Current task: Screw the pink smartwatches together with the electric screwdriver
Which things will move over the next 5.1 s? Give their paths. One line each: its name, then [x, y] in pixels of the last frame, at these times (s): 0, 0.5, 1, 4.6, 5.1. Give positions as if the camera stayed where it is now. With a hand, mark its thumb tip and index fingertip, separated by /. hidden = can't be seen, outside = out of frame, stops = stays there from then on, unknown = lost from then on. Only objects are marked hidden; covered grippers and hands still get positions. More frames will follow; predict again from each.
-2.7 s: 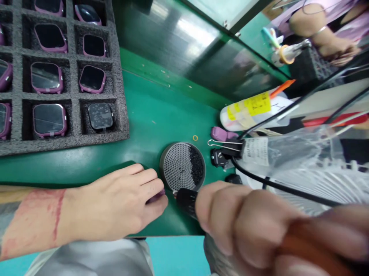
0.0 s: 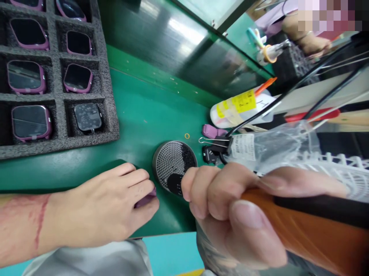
orange electric screwdriver: [274, 216] [252, 223] [234, 229] hidden hidden
left hand: [148, 202]/[149, 201] [148, 203]/[144, 204] [150, 202]/[141, 206] unknown

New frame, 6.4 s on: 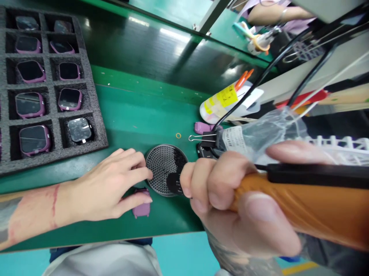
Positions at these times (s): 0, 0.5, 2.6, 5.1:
orange electric screwdriver: [271, 196] [233, 183] hidden [218, 186]
pink smartwatch: [141, 203] [143, 199] [144, 195] [144, 202]
left hand: [151, 194]/[151, 180] [142, 207]/[147, 206] [145, 201]/[143, 205] [137, 217]/[134, 220]
right hand: [247, 197]/[279, 166] [212, 182]/[230, 158] unknown

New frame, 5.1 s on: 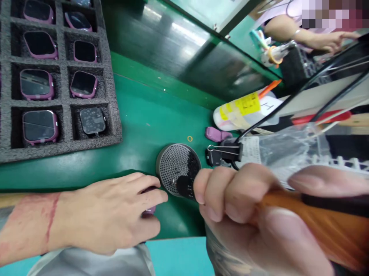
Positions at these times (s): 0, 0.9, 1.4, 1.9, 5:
pink smartwatch: [150, 204] [152, 198] [153, 199] [152, 199] [88, 186]
left hand: [142, 220]/[140, 223] [154, 205]/[150, 203] [154, 205]/[147, 206] [155, 204]/[148, 205] [87, 187]/[86, 180]

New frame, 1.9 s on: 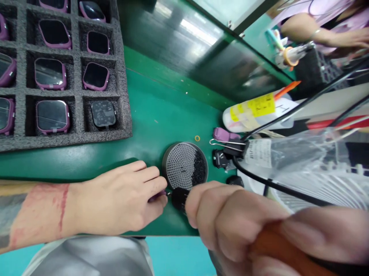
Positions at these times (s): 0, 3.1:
pink smartwatch: [157, 196] [102, 178]
left hand: [160, 201]/[153, 202] [99, 179]/[106, 171]

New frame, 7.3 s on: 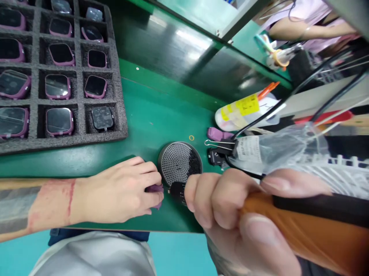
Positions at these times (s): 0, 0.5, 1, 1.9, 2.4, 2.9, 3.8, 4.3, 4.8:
orange electric screwdriver: [274, 218] [292, 208] [310, 199] [303, 224] [251, 221] [262, 217] [282, 210] [246, 221] [263, 219]
left hand: [153, 207]/[158, 200] [152, 209]/[152, 200] [146, 206]/[148, 209] [154, 197]/[157, 197] [157, 198]/[152, 201] [153, 201]/[153, 203] [154, 202]/[154, 199] [156, 202]/[153, 200] [150, 200]/[153, 203]

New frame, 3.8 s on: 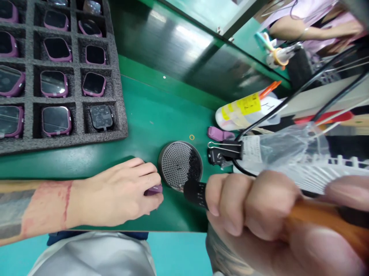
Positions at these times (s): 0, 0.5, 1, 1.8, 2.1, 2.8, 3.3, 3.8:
orange electric screwdriver: [291, 216] [253, 228] [273, 227] [291, 210] [296, 228] [330, 229] [356, 229] [253, 180]
pink smartwatch: [153, 190] [153, 190] [155, 191] [154, 192] [154, 193] [155, 193] [155, 194] [164, 210]
left hand: [154, 202]/[154, 200] [156, 203]/[153, 200] [150, 200]/[153, 203] [155, 199]/[159, 200] [155, 199]/[156, 198] [155, 200]/[145, 204] [155, 197]/[154, 199] [138, 213]/[157, 215]

